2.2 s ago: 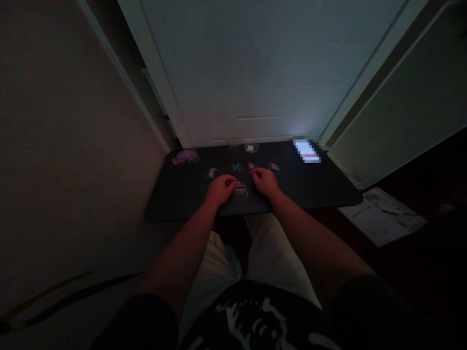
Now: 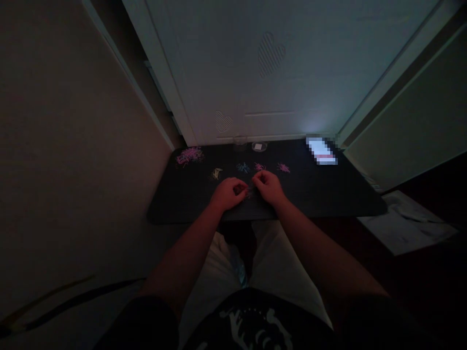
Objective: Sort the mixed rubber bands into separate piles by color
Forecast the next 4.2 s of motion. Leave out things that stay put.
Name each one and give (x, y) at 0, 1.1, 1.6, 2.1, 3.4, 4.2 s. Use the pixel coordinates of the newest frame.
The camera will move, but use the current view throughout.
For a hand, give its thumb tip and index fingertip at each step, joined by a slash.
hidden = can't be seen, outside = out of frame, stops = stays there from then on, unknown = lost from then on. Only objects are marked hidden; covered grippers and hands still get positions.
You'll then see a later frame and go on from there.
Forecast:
right hand: (253, 179)/(254, 182) (256, 192)/(255, 193) (253, 189)/(253, 190) (249, 187)/(246, 184) stops

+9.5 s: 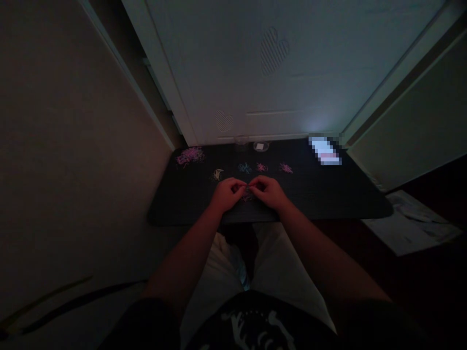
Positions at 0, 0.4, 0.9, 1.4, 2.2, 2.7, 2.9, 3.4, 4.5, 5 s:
blue rubber band: (247, 186) (247, 184) (248, 185) (249, 186) (250, 185) (253, 173) (247, 167) hidden hidden hidden
right hand: (251, 188)/(249, 187) (250, 187)/(247, 186) (250, 188)/(250, 189) (252, 188)/(252, 189) (253, 186)/(253, 187) (255, 172)/(254, 175) (250, 167)/(250, 170) (262, 188)/(259, 183) stops

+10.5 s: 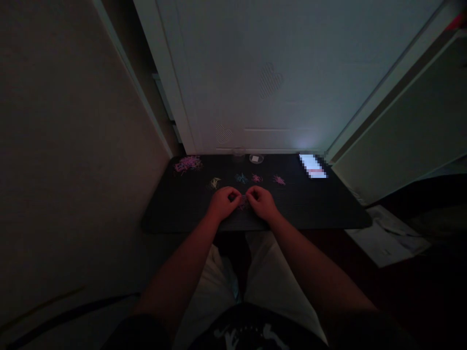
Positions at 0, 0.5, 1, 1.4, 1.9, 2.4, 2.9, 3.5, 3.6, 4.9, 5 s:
yellow rubber band: (244, 195) (243, 194) (242, 193) (219, 183) (211, 182) hidden hidden hidden hidden hidden hidden
left hand: (239, 197)/(240, 198) (239, 197)/(239, 197) (238, 196)/(238, 195) (219, 187)/(219, 186) (209, 184)/(209, 184) (205, 184)/(207, 183) (229, 199)/(233, 194) (232, 198)/(231, 199) (232, 197)/(231, 199) (242, 196)/(241, 193) (242, 195)/(240, 195)
right hand: (248, 195)/(247, 197) (248, 194)/(246, 195) (251, 192)/(249, 193) (252, 193)/(250, 194) (252, 193)/(249, 194) (260, 195)/(251, 193) (254, 197)/(250, 195) (252, 198)/(248, 195) (251, 199)/(246, 196) (246, 193)/(244, 194) (246, 194)/(244, 194)

